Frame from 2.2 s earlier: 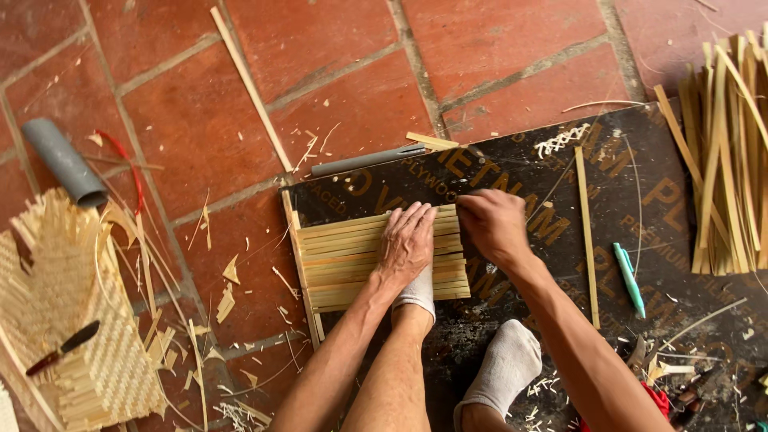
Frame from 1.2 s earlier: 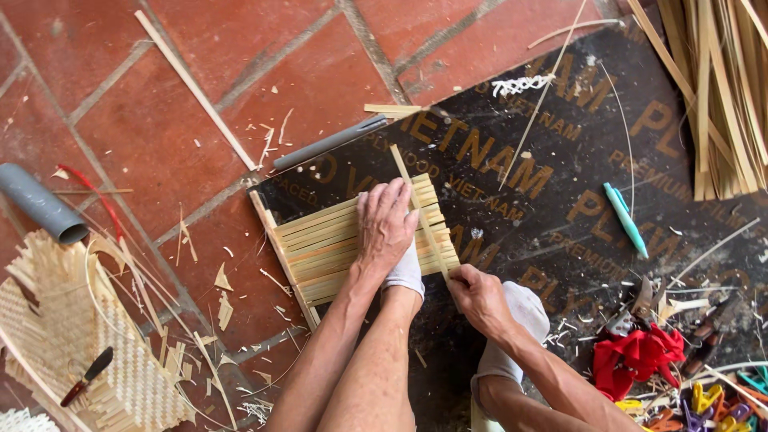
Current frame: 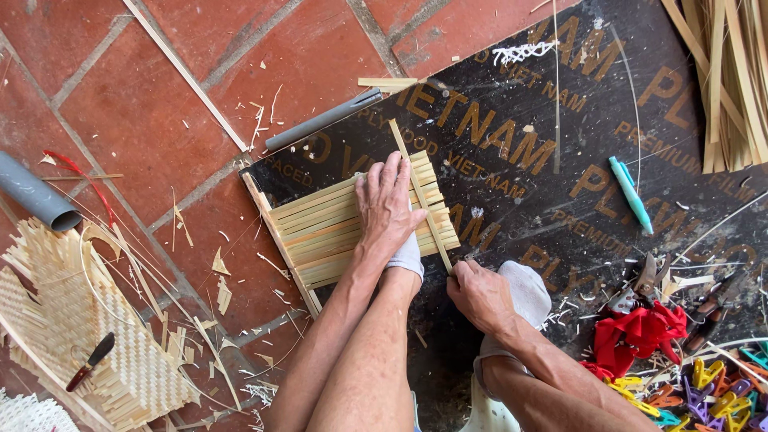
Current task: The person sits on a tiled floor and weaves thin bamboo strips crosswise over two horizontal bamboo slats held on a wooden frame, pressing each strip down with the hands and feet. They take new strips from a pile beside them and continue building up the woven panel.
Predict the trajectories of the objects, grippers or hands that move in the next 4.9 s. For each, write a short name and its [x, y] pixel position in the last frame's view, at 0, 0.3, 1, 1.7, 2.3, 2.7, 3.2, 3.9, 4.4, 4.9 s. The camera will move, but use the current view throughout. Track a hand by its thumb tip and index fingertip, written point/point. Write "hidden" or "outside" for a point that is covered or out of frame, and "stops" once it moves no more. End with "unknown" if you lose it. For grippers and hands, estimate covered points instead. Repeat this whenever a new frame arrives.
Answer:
long bamboo guide strip: [422, 200] [422, 199] [421, 199] [423, 197] [429, 199] [429, 198] [432, 198] [430, 199] [433, 192] [582, 106]
teal pen: [631, 194] [631, 194] [631, 194] [631, 194] [563, 168] [451, 165] [452, 197] [433, 139] [453, 252] [611, 159]
left hand: [424, 217]/[404, 159] [424, 216]/[405, 159] [427, 221]/[405, 158] [432, 230]/[405, 155] [434, 226]/[407, 152] [437, 222]/[410, 151] [428, 212]/[411, 149] [433, 221]/[410, 153] [395, 196]/[371, 174] [385, 284]/[361, 264]
right hand: [452, 280]/[460, 278] [451, 279]/[460, 276] [451, 278]/[460, 275] [459, 267]/[464, 261] [555, 168]/[554, 166] [443, 166]/[442, 151] [443, 204]/[442, 187] [427, 143]/[432, 149] [453, 250]/[470, 249] [600, 177]/[622, 149]

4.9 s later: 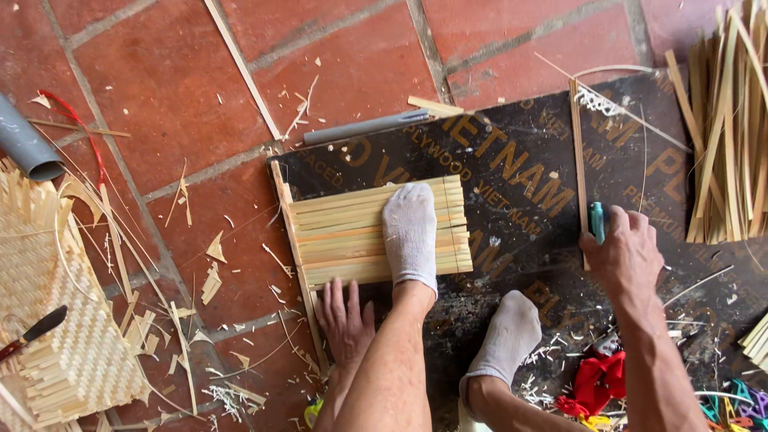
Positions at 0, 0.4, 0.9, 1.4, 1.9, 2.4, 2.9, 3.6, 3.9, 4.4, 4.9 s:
teal pen: [598, 223] [610, 247] stops
bunch of flat bamboo strips: [377, 233] [377, 233] [369, 229] [370, 239] [377, 232] [490, 240] outside [764, 336] stops
pale yellow bamboo strip: hidden hidden hidden [375, 193] [375, 193] [375, 193] [375, 193] [375, 209] [430, 195] [443, 207] [452, 265]
tan bamboo strip: hidden hidden hidden [381, 265] [381, 265] [395, 276] [403, 265] [489, 250] [487, 231] [440, 229] [433, 251]
left hand: [370, 302]/[351, 279] [370, 300]/[349, 279] [368, 294]/[347, 274] [371, 291]/[351, 269] [368, 290]/[349, 271] [347, 289]/[347, 284] [347, 288]/[352, 280] [335, 205]/[333, 195] [389, 217]/[390, 209] [421, 243]/[433, 236] [447, 262]/[455, 246]
right hand: [582, 237]/[602, 216] [445, 215]/[438, 186] [435, 212]/[426, 181] [439, 257]/[427, 211] [438, 236]/[436, 223] [532, 277]/[533, 270] outside [476, 255]/[474, 256] [472, 239]/[465, 237] [426, 259]/[421, 247] [430, 249]/[430, 235]

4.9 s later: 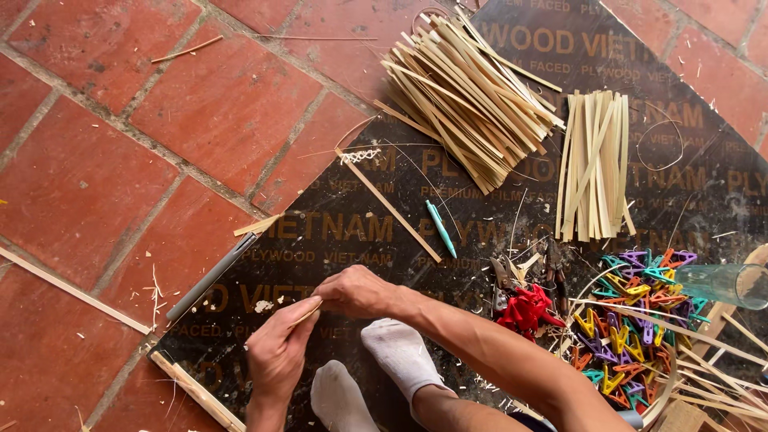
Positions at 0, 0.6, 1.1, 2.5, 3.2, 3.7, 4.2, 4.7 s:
pale yellow bamboo strip: [307, 313] [330, 303] [329, 305] [312, 248] [325, 253] [318, 264] [297, 300] [282, 289]
tan bamboo strip: [312, 311] [351, 296] [353, 299] [334, 243] [348, 248] [339, 261] [314, 302] [327, 303]
left hand: [318, 312]/[314, 297] [350, 304]/[353, 303] [350, 308]/[354, 304] [338, 268]/[340, 263] [346, 284]/[346, 274] [338, 292]/[341, 287] [292, 317]/[303, 304] [305, 344]/[298, 327]
right hand: [322, 309]/[315, 299] [367, 348]/[380, 350] [369, 350]/[380, 357] [352, 301]/[351, 302] [364, 315]/[364, 315] [361, 327]/[361, 325] [346, 264]/[344, 258] [351, 240]/[346, 238]

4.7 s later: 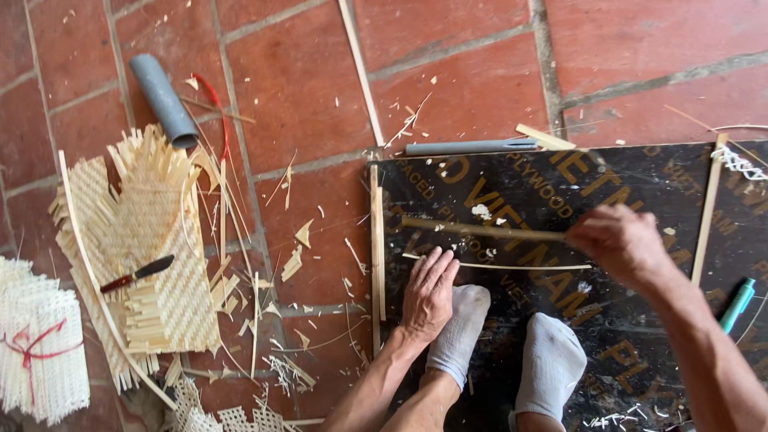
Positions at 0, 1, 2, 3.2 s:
pale yellow bamboo strip: [494, 232] [546, 129] stops
tan bamboo strip: [497, 266] [488, 265] [476, 286] [446, 295]
left hand: [450, 278]/[456, 260] [423, 330]/[402, 298] [439, 313]/[416, 285] [416, 320]/[403, 295]
right hand: [573, 236]/[569, 230] [556, 279]/[554, 273] [578, 281]/[576, 276] outside

